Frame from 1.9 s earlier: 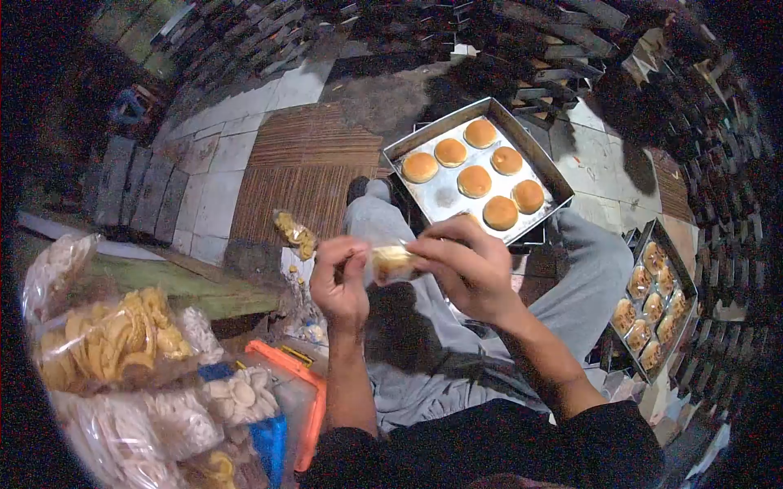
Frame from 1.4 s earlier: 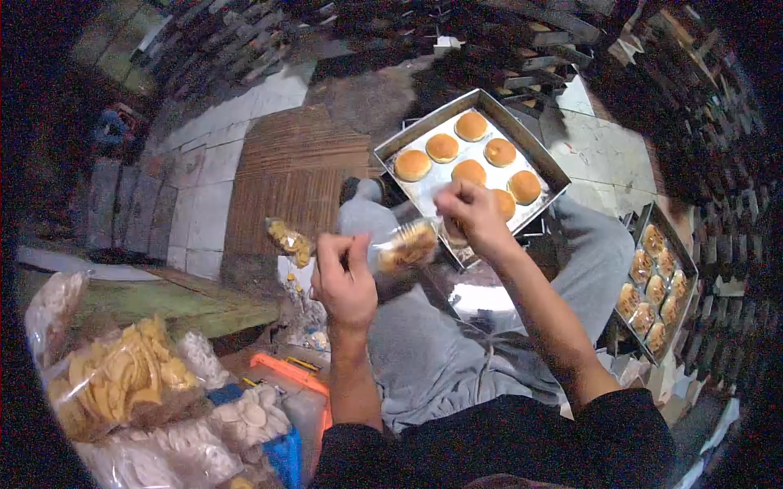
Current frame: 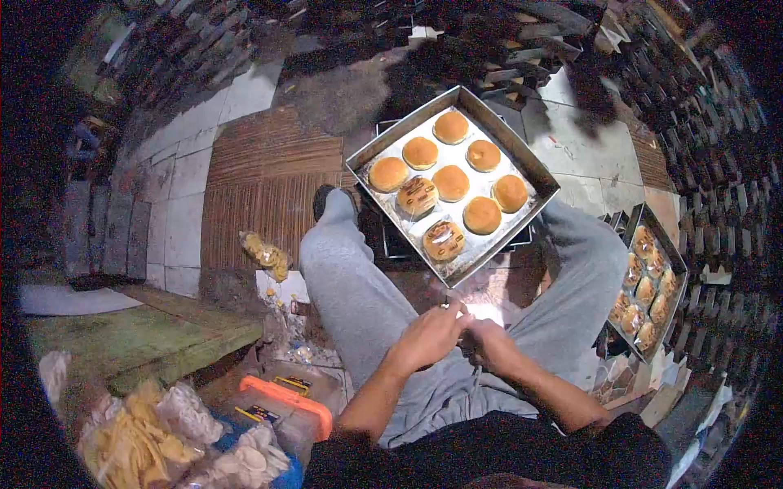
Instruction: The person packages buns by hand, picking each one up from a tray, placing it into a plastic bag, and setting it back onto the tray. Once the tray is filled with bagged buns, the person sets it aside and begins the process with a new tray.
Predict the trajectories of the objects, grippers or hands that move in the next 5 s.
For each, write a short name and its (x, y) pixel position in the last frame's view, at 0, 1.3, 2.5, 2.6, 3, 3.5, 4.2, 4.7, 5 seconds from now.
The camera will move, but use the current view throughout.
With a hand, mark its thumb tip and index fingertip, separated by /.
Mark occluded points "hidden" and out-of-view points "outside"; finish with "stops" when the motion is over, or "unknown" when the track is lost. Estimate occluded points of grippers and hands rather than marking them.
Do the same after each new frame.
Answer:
round golden bun: (389, 174) (383, 172) (435, 229) (430, 233) (379, 312) (380, 298) (360, 303) (390, 173) (390, 173)
clear printed plastic bag: (462, 313) (323, 217) (434, 234) (426, 234) (377, 307) (381, 296) (360, 303) (390, 173) (390, 173)
left hand: (468, 326)/(459, 306) (300, 205)/(307, 191) (416, 253)/(447, 225) (404, 252)/(435, 220) (336, 344)/(370, 315) (322, 321)/(319, 321) (345, 345)/(343, 342) (346, 325)/(326, 304) (305, 336)/(294, 323)
right hand: (472, 339)/(466, 325) (376, 179)/(368, 167) (456, 328)/(455, 314) (463, 373)/(465, 364) (417, 327)/(413, 317) (413, 297)/(411, 292) (386, 289)/(385, 303) (421, 155)/(439, 152) (472, 334)/(468, 326)

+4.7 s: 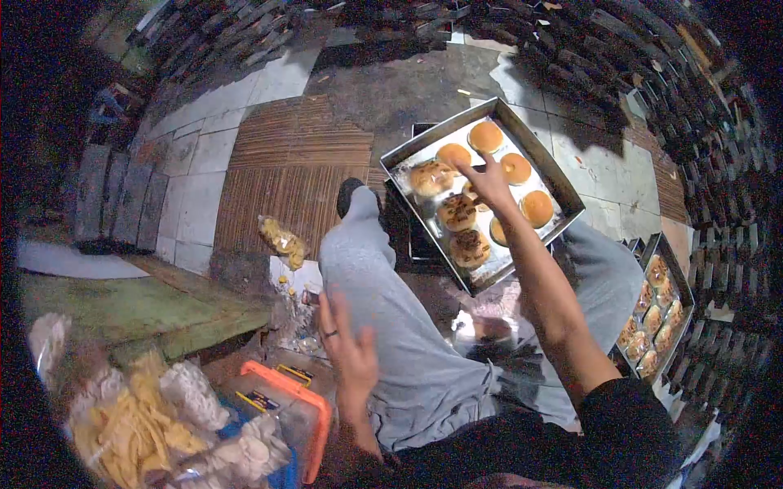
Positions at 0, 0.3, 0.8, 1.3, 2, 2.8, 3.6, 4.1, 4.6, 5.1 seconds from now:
round golden bun: (475, 193) (475, 193) (475, 193) (475, 193) (499, 199) (439, 218) (410, 314) (430, 303) (432, 303) (394, 307)
clear printed plastic bag: hidden hidden (504, 309) (485, 246) (374, 216) (437, 220) (406, 304) (428, 294) (430, 297) (394, 306)
left hand: (371, 322)/(353, 299) (322, 329)/(312, 314) (495, 329)/(496, 316) (535, 296)/(523, 255) (364, 212)/(382, 196) (413, 231)/(447, 203) (382, 319)/(368, 303) (386, 277)/(371, 286) (362, 276)/(346, 288) (380, 344)/(373, 330)
right hand: (459, 161)/(475, 160) (488, 343)/(484, 335) (551, 337)/(546, 324) (484, 331)/(510, 267) (499, 194)/(501, 194) (461, 303)/(452, 278) (450, 311)/(449, 302) (461, 242)/(459, 249) (450, 231)/(454, 234) (433, 291)/(419, 305)

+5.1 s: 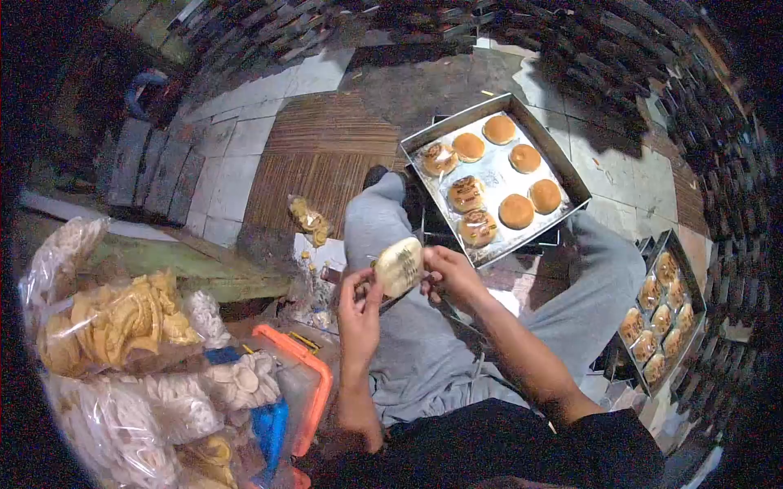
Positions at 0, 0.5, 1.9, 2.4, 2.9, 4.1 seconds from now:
round golden bun: (399, 265) (502, 177) stops
round golden bun: (467, 147) (467, 147) (467, 147) (467, 147) (509, 161) (431, 241)
clear printed plastic bag: (399, 265) (502, 177) stops
clear printed plastic bag: hidden hidden (488, 227) (354, 184) (398, 194) (429, 239)
left hand: (378, 284)/(374, 273) (368, 304)/(354, 283) (478, 249)/(503, 223) (349, 160)/(350, 155) (379, 162)/(388, 157) (387, 243)/(435, 226)
right hand: (433, 246)/(420, 261) (530, 184)/(538, 184) (472, 283)/(480, 232) (445, 157)/(444, 149) (525, 151)/(519, 150) (464, 272)/(460, 258)

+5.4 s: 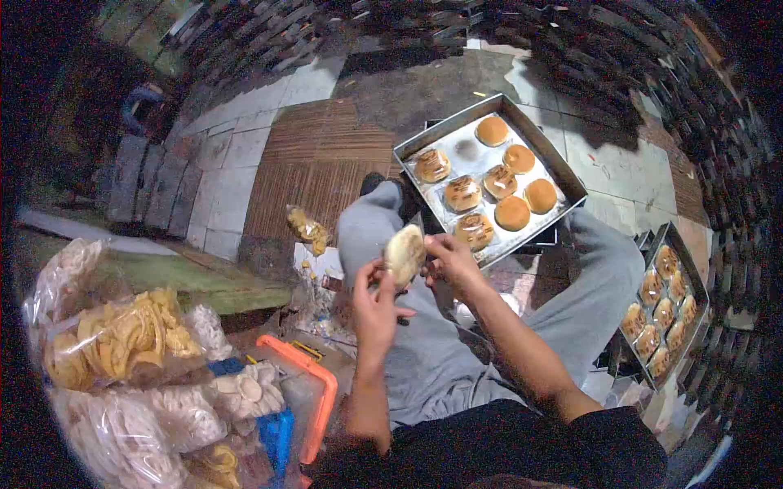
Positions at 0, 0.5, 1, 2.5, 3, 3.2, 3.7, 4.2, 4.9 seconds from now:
round golden bun: (405, 256) (472, 152) stops
round golden bun: (492, 130) (492, 130) (492, 130) (501, 139) (444, 229) (445, 223) (417, 201) (407, 255) (387, 243)
clear printed plastic bag: (405, 256) (472, 152) stops
clear printed plastic bag: hidden hidden (488, 297) (397, 193) (420, 192) (434, 208) (415, 203) (410, 254) (388, 244)
left hand: (394, 275)/(386, 266) (449, 251)/(446, 240) (485, 298)/(477, 294) (374, 155)/(380, 146) (391, 181)/(412, 170) (415, 210)/(443, 192) (380, 203)/(420, 183) (374, 241)/(370, 236) (350, 250)/(339, 260)
right hand: (430, 236)/(423, 247) (482, 186)/(493, 197) (484, 325)/(485, 316) (493, 133)/(504, 129) (463, 260)/(461, 217) (465, 284)/(455, 244) (485, 395)/(481, 390) (418, 244)/(418, 233) (424, 220)/(427, 237)

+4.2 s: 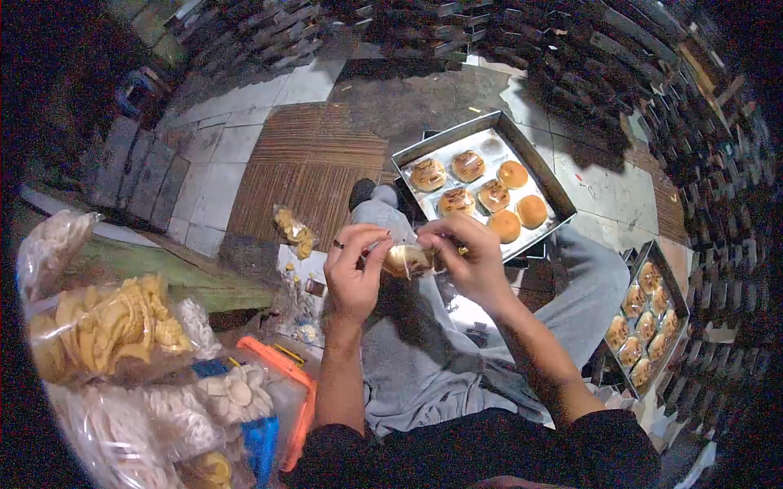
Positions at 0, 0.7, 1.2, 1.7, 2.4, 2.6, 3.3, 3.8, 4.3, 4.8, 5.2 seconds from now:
round golden bun: (409, 259) (385, 248) (442, 239) (493, 141) stops
round golden bun: (513, 174) (513, 174) (513, 174) (513, 174) (513, 174) (513, 174) (510, 179) (468, 245) (441, 198) (421, 209) (412, 265)
clear printed plastic bag: (409, 259) (385, 249) (442, 240) (493, 141) stops
clear printed plastic bag: hidden hidden hidden (469, 316) (473, 276) (480, 244) (386, 200) (404, 205) (440, 206) (416, 214) (408, 265)
left hand: (385, 241)/(382, 235) (358, 249)/(345, 259) (451, 266)/(445, 235) (471, 306)/(461, 302) (491, 280)/(507, 259) (523, 274)/(527, 228) (380, 171)/(389, 164) (398, 186)/(410, 180) (412, 194)/(441, 182) (390, 206)/(424, 183) (397, 275)/(395, 279)
right hand: (430, 246)/(431, 235) (428, 226)/(429, 243) (453, 223)/(443, 219) (476, 332)/(473, 320) (498, 314)/(501, 273) (488, 300)/(507, 237) (505, 165)/(513, 162) (477, 268)/(478, 224) (443, 252)/(442, 239) (458, 335)/(457, 329) (452, 254)/(447, 247)

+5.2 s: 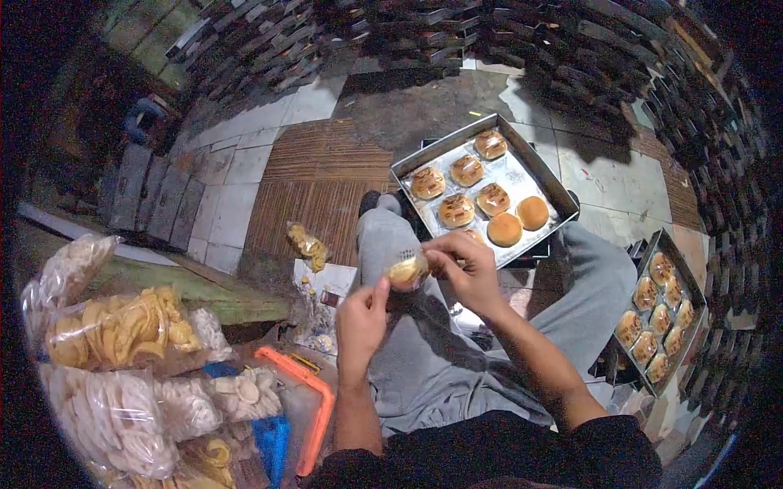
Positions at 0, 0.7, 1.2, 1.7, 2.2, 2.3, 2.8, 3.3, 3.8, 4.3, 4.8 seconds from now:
round golden bun: (406, 271) (400, 240) (434, 264) (518, 177) stops
round golden bun: (532, 213) (532, 213) (532, 213) (532, 213) (532, 213) (532, 213) (532, 213) (530, 213) (557, 225) (430, 208) (405, 206)
clear printed plastic bag: (406, 271) (402, 241) (434, 264) (518, 177) stops
clear printed plastic bag: hidden hidden hidden hidden (488, 286) (485, 283) (472, 226) (395, 200) (417, 211) (426, 203) (405, 210)
left hand: (386, 280)/(388, 285) (352, 228)/(345, 239) (446, 302)/(430, 263) (474, 306)/(471, 295) (480, 309)/(479, 289) (477, 291)/(478, 278) (466, 226)/(469, 223) (381, 191)/(395, 182) (396, 205)/(413, 198) (400, 211)/(427, 198) (372, 206)/(406, 189)
right hand: (433, 257)/(428, 251) (422, 193)/(425, 201) (453, 245)/(445, 246) (479, 318)/(483, 309) (507, 298)/(503, 285) (503, 299)/(504, 288) (449, 290)/(462, 237) (531, 198)/(538, 205) (573, 232)/(558, 218) (435, 258)/(428, 225) (448, 286)/(446, 283)

